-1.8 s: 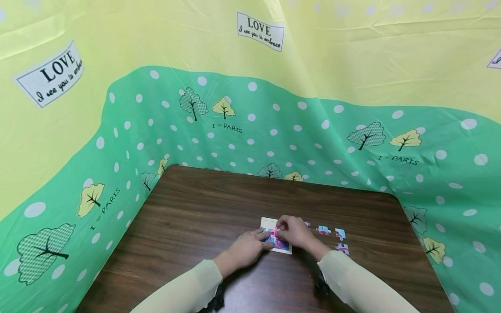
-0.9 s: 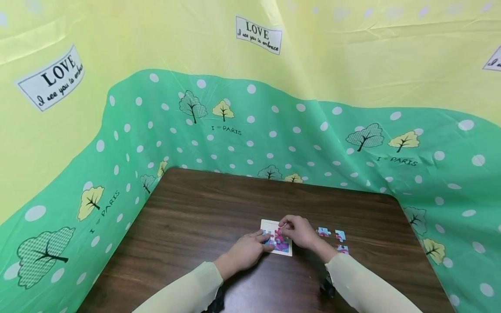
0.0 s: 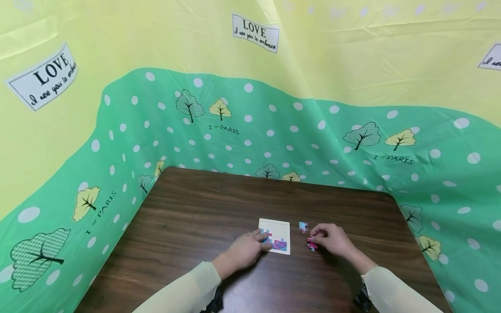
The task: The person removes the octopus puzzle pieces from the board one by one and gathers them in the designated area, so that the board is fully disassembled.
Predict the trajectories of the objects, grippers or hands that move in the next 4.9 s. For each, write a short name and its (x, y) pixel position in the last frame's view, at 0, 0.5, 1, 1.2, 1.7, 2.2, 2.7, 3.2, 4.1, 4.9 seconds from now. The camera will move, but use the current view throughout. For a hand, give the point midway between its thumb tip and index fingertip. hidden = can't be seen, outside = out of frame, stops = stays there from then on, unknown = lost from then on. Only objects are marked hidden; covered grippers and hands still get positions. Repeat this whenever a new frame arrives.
pink center puzzle piece: (312, 244) (321, 247) stops
right hand: (320, 239) (330, 242) (331, 242) (331, 242) (331, 242) (311, 231) (283, 231) (275, 234) stops

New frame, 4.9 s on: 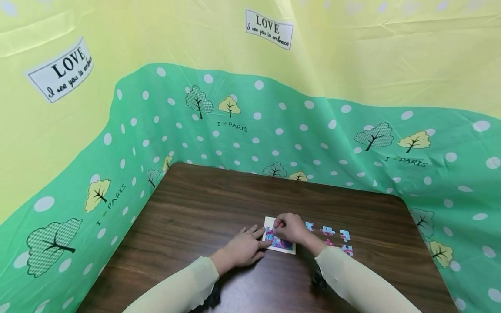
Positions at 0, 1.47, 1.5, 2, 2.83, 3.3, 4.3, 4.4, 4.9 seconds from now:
blue and pink edge puzzle piece: (271, 232) (311, 242) (310, 242) (310, 242) hidden hidden hidden hidden hidden
right hand: (282, 231) (324, 242) (324, 242) (323, 242) (307, 239) (295, 243) stops

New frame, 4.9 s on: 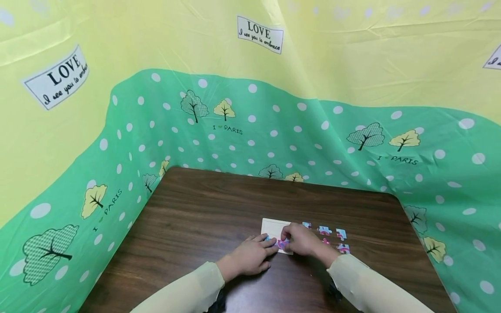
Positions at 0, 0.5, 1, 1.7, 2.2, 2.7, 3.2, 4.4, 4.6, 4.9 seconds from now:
purple and blue corner puzzle piece: (285, 244) (285, 244) (293, 244) (329, 255) (344, 265) (346, 267) (348, 266) hidden hidden hidden
right hand: (292, 246) (293, 242) (300, 240) (339, 252) (353, 260) (356, 263) (357, 262) (295, 241) (290, 244) (288, 245)

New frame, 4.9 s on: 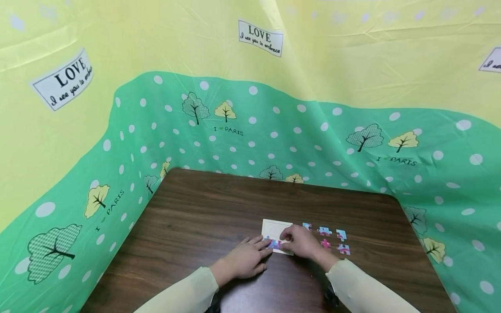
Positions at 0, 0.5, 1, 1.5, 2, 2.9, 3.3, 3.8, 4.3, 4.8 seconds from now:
purple and blue edge puzzle piece: (278, 245) (276, 245) (276, 245) (280, 244) (302, 248) (330, 264) (329, 265) (328, 266) (329, 267) hidden
right hand: (289, 245) (288, 247) (288, 246) (292, 244) (314, 248) (342, 265) (341, 266) (342, 265) (317, 250) (288, 242)

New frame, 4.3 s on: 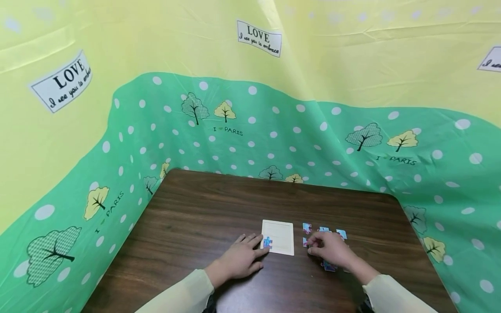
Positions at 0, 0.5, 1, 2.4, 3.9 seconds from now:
right hand: (317, 250) (288, 242) (277, 243) (278, 241) unknown

